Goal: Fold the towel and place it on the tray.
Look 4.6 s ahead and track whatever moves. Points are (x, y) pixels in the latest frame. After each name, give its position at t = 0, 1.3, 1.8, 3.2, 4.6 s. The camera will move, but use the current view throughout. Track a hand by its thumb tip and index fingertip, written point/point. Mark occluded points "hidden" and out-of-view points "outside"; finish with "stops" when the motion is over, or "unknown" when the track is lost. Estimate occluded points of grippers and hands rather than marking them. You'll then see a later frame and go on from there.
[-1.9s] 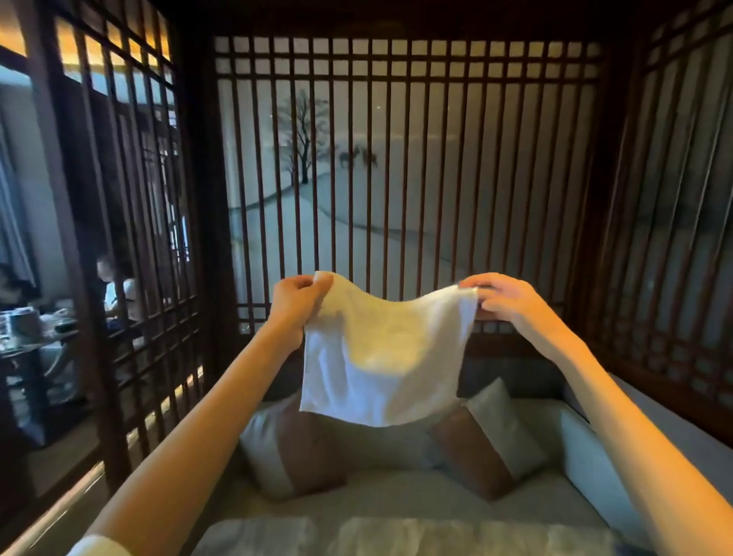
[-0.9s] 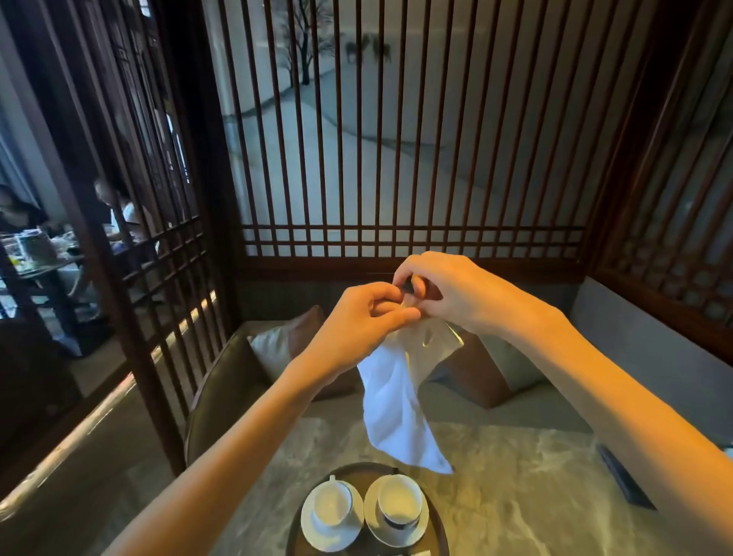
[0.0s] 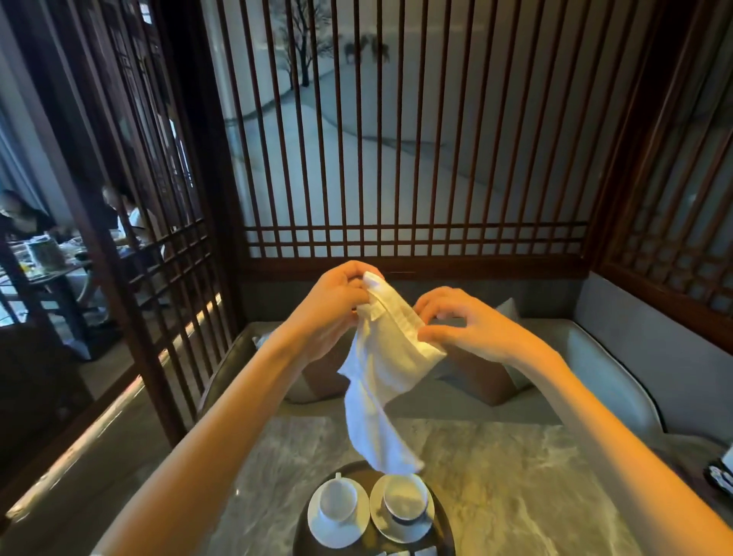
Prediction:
white towel: (385, 367) (424, 387) (471, 355) (453, 332) (429, 404)
left hand: (371, 306)/(388, 287) (435, 310)/(429, 290) (443, 409)/(443, 397) (354, 282)/(364, 284) (426, 357)/(423, 357)
right hand: (414, 336)/(414, 328) (467, 309)/(459, 290) (423, 265)/(431, 267) (563, 284)/(559, 284) (443, 352)/(443, 339)

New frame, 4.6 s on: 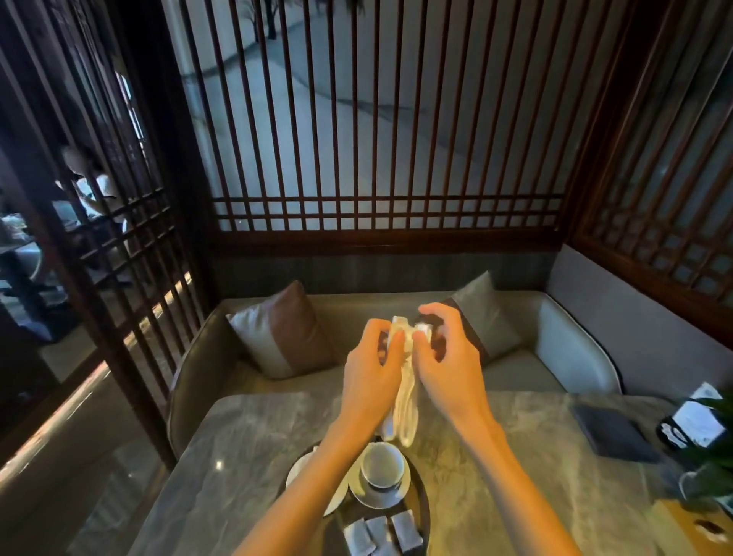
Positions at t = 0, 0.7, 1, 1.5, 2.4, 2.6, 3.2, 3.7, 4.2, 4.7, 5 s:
white towel: (404, 381) (411, 431) (413, 435) (414, 398) (396, 385) (400, 386) (409, 378) (398, 382) (408, 376) (410, 331) (403, 370)
left hand: (401, 332)/(398, 332) (399, 349)/(402, 358) (405, 347)/(405, 364) (388, 327)/(392, 314) (349, 329)/(351, 323) (355, 320)/(359, 326) (349, 318)/(356, 320) (361, 363)/(341, 335) (377, 392)/(379, 342) (349, 366)/(358, 328) (354, 366)/(358, 351)
right hand: (419, 327)/(419, 313) (396, 359)/(400, 344) (398, 358)/(408, 347) (433, 304)/(428, 271) (451, 324)/(446, 364) (453, 318)/(449, 358) (465, 301)/(452, 331) (433, 368)/(432, 342) (437, 378)/(436, 340) (456, 360)/(465, 337) (430, 368)/(430, 351)

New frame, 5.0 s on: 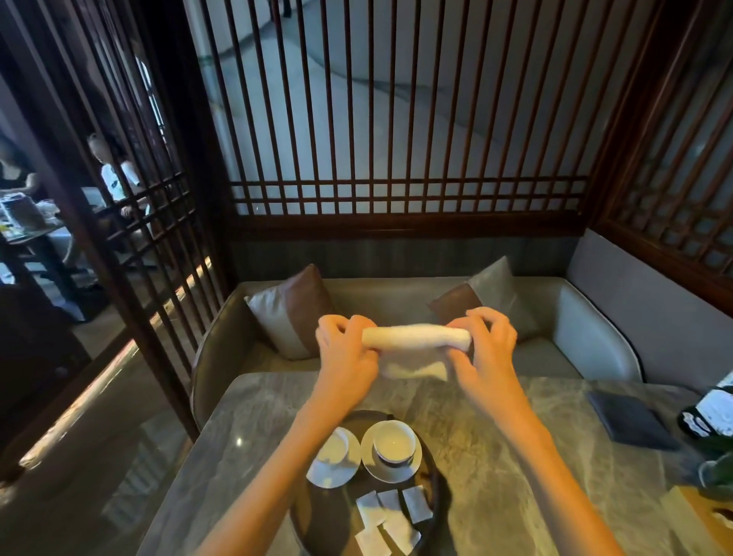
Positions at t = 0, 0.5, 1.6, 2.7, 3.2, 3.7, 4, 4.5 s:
white towel: (416, 346) (420, 349) (415, 340) (372, 400) (341, 488) (331, 520) stops
left hand: (367, 341)/(371, 326) (374, 321)/(368, 308) (364, 313)/(371, 308) (332, 393)/(329, 382) (312, 482)/(310, 485) (296, 517)/(303, 514) (300, 497)/(299, 497) (298, 509)/(300, 509)
right hand: (443, 344)/(443, 327) (466, 324)/(463, 309) (466, 313)/(461, 298) (405, 385)/(402, 372) (368, 483)/(369, 484) (356, 512)/(359, 509) (355, 509)/(357, 508) (356, 508)/(365, 499)

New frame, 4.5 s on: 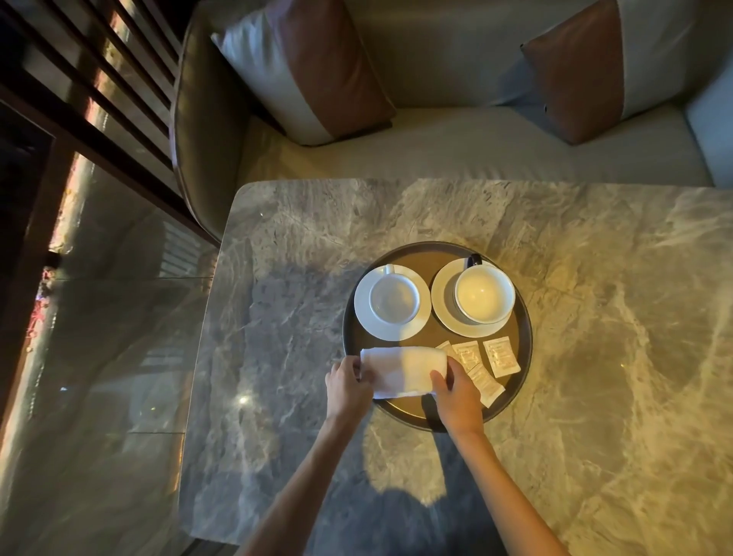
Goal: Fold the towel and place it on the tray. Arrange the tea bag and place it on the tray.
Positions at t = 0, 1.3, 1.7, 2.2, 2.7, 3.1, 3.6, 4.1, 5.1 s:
bunch of tea bag packets: (479, 367) (479, 367) (474, 373) (481, 367) (471, 367) (469, 371) (473, 379) (481, 388) (621, 291)
left hand: (363, 370)/(363, 365) (396, 426)/(393, 382) (413, 403)/(419, 386) (485, 395)/(468, 351) (488, 424)/(487, 366) (488, 419)/(489, 378) (474, 417)/(469, 386) (499, 419)/(456, 387) (609, 302)/(626, 284)
right hand: (433, 370)/(441, 354) (412, 412)/(420, 375) (505, 375)/(508, 359) (488, 380)/(499, 336) (496, 366)/(487, 344) (483, 372)/(476, 343) (479, 380)/(474, 360) (480, 394)/(476, 375) (626, 302)/(645, 282)

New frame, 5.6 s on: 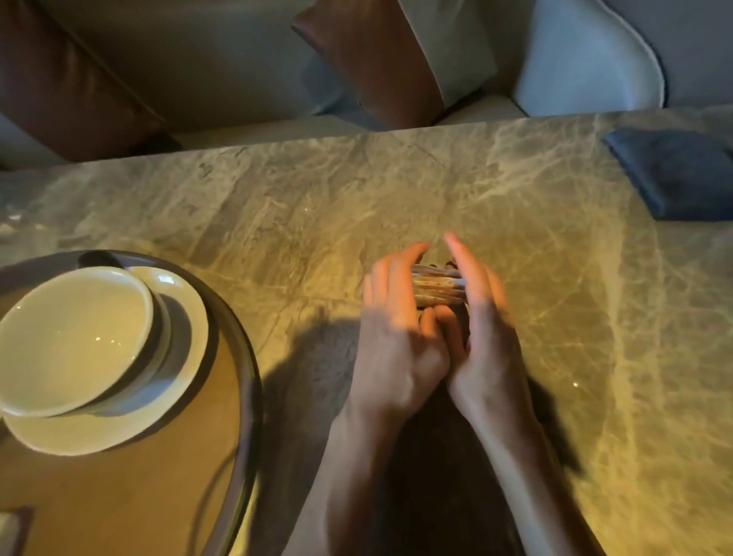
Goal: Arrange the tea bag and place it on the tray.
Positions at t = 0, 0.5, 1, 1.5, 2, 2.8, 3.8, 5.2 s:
bunch of tea bag packets: (438, 285) (428, 283) (423, 285) (418, 282) (290, 474) hidden hidden (31, 542)
left hand: (433, 314)/(418, 248) (418, 300)/(407, 241) (408, 301)/(406, 252) (399, 305)/(398, 246) outside/(274, 455) unknown
right hand: (438, 301)/(458, 238) (421, 309)/(446, 243) (425, 309)/(429, 258) (437, 297)/(429, 259) (339, 521)/(327, 416) unknown

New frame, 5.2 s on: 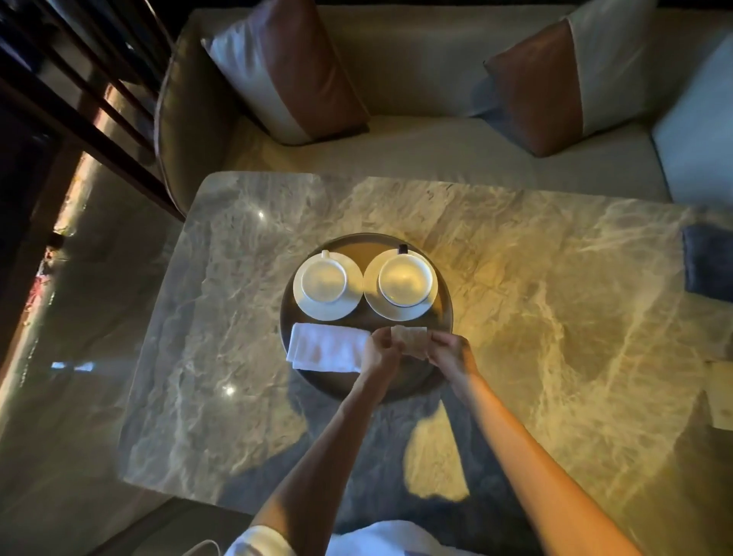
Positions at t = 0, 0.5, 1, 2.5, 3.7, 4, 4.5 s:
white towel: (329, 347) (329, 347) (329, 347) (330, 348) (344, 349) stops
left hand: (399, 345)/(408, 338) (397, 353)/(406, 352) (393, 352)/(391, 331) (356, 345)/(354, 338) (294, 340)/(297, 339) (301, 375)/(308, 350) (306, 383)/(316, 363)
right hand: (420, 338)/(419, 338) (421, 351)/(413, 346) (427, 354)/(422, 339) (429, 349)/(428, 347) (364, 360)/(372, 357) (348, 385)/(360, 352) (357, 387)/(358, 370)

